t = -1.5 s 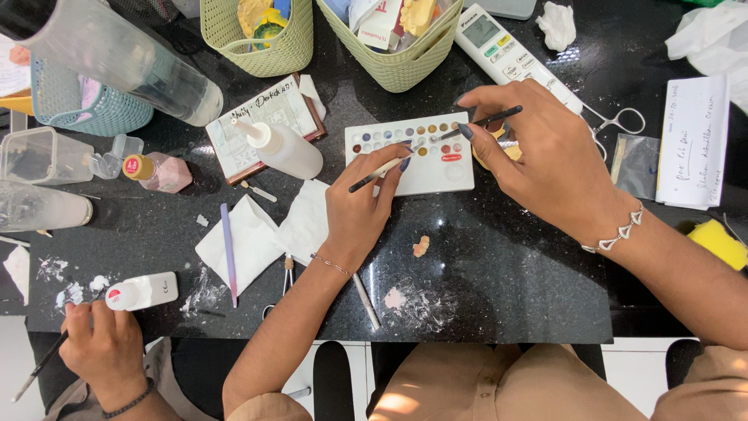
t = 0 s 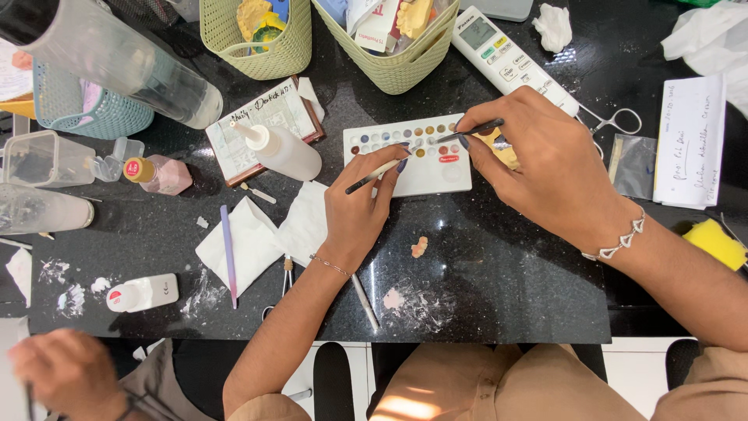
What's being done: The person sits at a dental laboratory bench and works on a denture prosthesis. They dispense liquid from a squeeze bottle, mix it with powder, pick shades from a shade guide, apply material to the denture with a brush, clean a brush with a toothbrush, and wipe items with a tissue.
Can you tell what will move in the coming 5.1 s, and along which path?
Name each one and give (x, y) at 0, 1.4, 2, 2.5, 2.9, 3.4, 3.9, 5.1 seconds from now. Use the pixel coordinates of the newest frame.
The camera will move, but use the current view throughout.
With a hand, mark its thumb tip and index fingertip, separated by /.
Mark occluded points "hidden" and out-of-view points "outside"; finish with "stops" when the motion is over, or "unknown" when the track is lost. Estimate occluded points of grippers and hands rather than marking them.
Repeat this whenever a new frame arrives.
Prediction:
right hand: (471, 146)/(474, 124) (466, 137)/(478, 126) (465, 142)/(475, 129) (465, 142)/(475, 130) (466, 141)/(473, 130) (464, 142)/(472, 132) (465, 139)/(474, 128) (460, 157)/(458, 138)

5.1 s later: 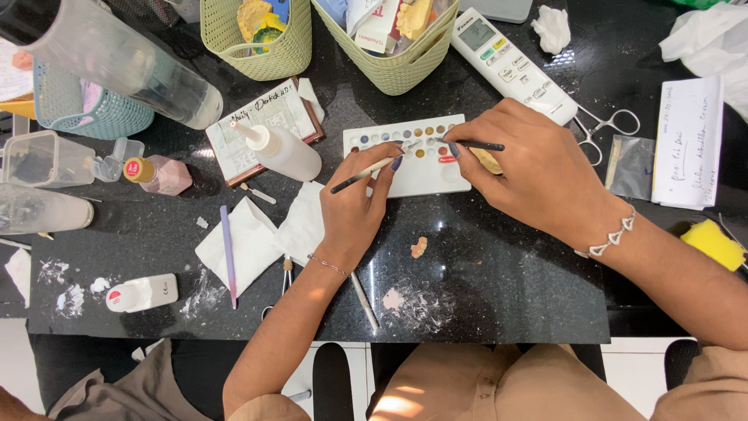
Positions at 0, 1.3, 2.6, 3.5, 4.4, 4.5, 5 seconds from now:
white-handled brush: (365, 172) (370, 170) (362, 169) (420, 213) (394, 193) stops
black-handled brush: (467, 143) (473, 148) (477, 148) (476, 223) (436, 180) stops
left hand: (395, 165)/(397, 153) (395, 165)/(396, 152) (391, 161)/(392, 148) (399, 192)/(420, 163) (311, 191)/(319, 151) (311, 187)/(319, 147) (312, 180)/(324, 145)
right hand: (459, 157)/(458, 138) (461, 157)/(458, 144) (462, 152)/(459, 140) (450, 204)/(426, 188) (424, 183)/(411, 181) stops

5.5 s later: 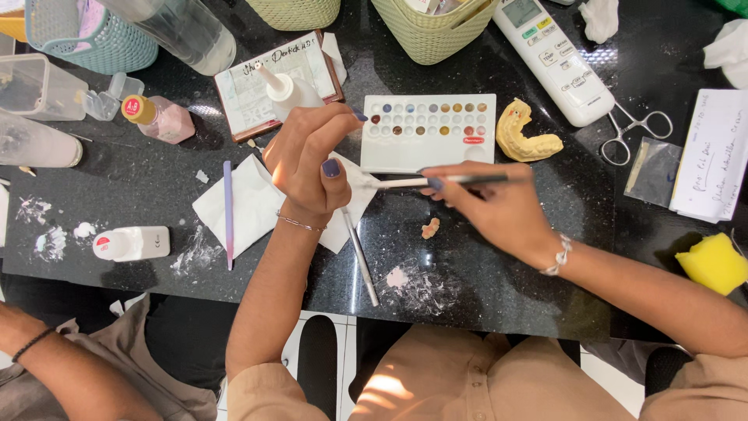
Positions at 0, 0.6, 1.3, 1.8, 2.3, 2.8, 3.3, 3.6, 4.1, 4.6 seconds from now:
white-handled brush: (423, 182) (395, 229) (499, 204) (515, 244) stops
black-handled brush: (456, 180) (406, 233) (518, 255) (522, 265) stops
left hand: (334, 146)/(348, 119) (335, 147)/(353, 119) (363, 172)/(377, 155) (388, 177)/(393, 169) (396, 175)/(399, 171) (408, 178)/(408, 175) (409, 171)/(407, 170) (410, 171)/(406, 176) (420, 186)/(416, 187) (420, 181)/(416, 182)
right hand: (442, 183)/(431, 170) (429, 255)/(418, 240) (520, 267)/(501, 243) (529, 310)/(505, 272) (526, 300)/(495, 263) (520, 260)/(505, 214) (476, 190)/(487, 120) (464, 181)/(466, 152) (613, 142)/(627, 130) (551, 71)/(555, 24)

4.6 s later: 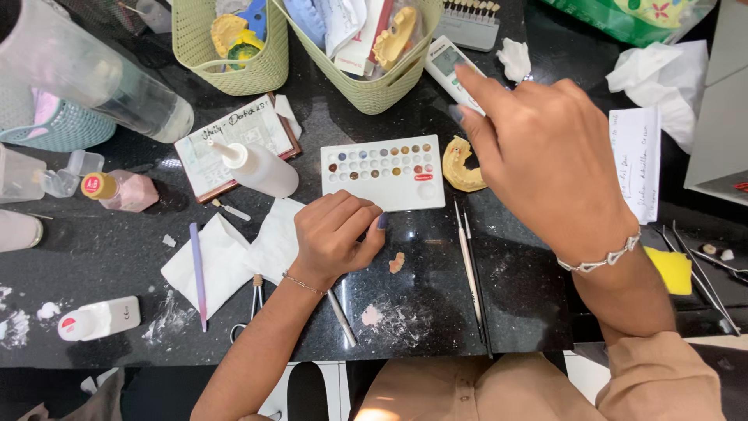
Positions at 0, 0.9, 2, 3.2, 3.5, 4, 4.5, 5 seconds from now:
green basket with papers and dental casts: (360, 44) (360, 44) (365, 56) (435, 290) (449, 295) (458, 285) (527, 255) (560, 242)
left hand: (377, 213)/(373, 215) (271, 309)/(281, 262) (393, 125)/(372, 75) (398, 408)/(401, 382) (401, 403)/(405, 386) (406, 389)/(411, 375) (462, 356)/(468, 349) (501, 331)/(511, 323)
right hand: (463, 112)/(458, 75) (377, 75)/(395, 67) (448, 24)/(457, 21) (501, 331)/(487, 315) (492, 337)/(490, 326) (518, 323)/(500, 313) (577, 307)/(556, 293) (594, 293)/(563, 267)

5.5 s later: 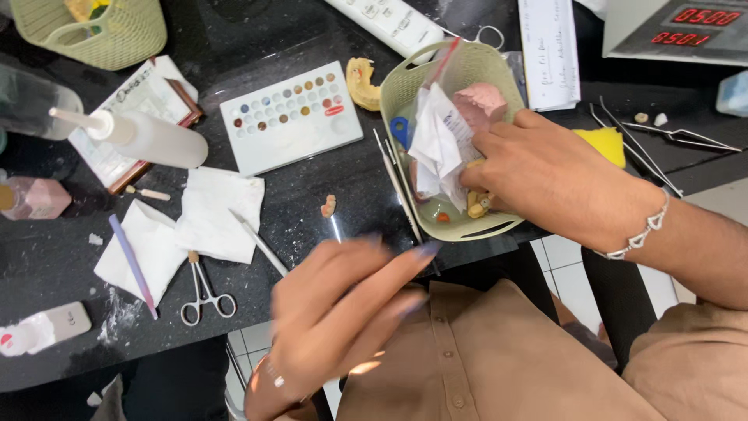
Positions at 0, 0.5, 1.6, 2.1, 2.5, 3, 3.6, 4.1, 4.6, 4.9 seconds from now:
green basket with papers and dental casts: (453, 140) (468, 114) (342, 25) (252, 25) (245, 26) (206, 31) stops
small tooth crown: hidden hidden hidden hidden (392, 198) (382, 173) (373, 168) (360, 164) (363, 169) (357, 170)
left hand: (411, 299)/(405, 258) outside/(264, 405) (325, 125)/(325, 117) (244, 60)/(230, 45) (241, 58)/(222, 35) (143, 98)/(114, 92) (233, 189)/(215, 221) (337, 169)/(334, 162) (365, 177)/(367, 168) (275, 142)/(272, 137)
right hand: (491, 197)/(474, 186) (516, 170)/(495, 162) (566, 208)/(546, 177) (417, 226)/(399, 204) (397, 209)/(400, 193) (391, 184)/(380, 169) (379, 170)/(373, 159) (372, 171)/(362, 157) (376, 174)/(363, 162) (372, 176)/(359, 164)

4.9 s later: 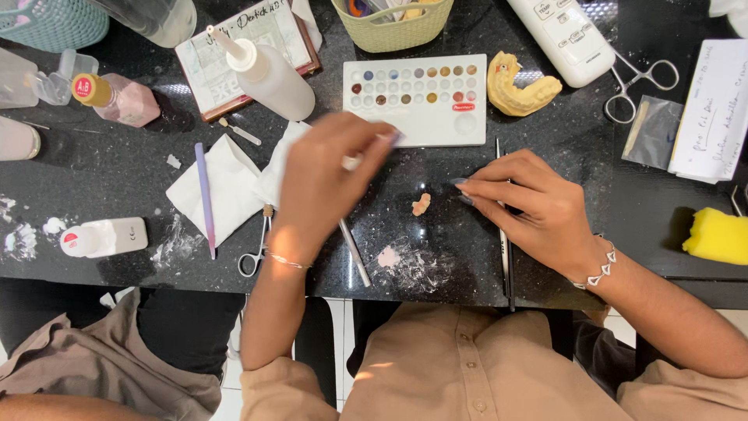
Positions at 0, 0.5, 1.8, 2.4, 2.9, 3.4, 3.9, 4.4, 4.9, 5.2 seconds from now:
small pink denture piece: (421, 205) (422, 204) (468, 273) hidden hidden hidden (425, 209) stops
small tooth crown: (459, 189) (457, 202) (473, 285) (476, 303) (471, 273) (467, 248) (464, 229) (450, 243) hidden hidden
pink and red toothbrush-like tool: hidden hidden hidden hidden hidden hidden hidden hidden (531, 154) (455, 208)
left hand: (391, 138)/(387, 131) (429, 210)/(451, 173) (459, 284)/(454, 256) (459, 300)/(452, 269) (468, 281)/(482, 264) (474, 250)/(476, 225) outside unknown
right hand: (471, 199)/(465, 185) (468, 207)/(464, 194) (486, 294)/(478, 272) (489, 306)/(482, 289) (487, 275)/(481, 263) (483, 244)/(474, 241) (474, 233)/(465, 231) (464, 245)/(455, 245) (497, 248)/(504, 243) (457, 240)/(462, 219)

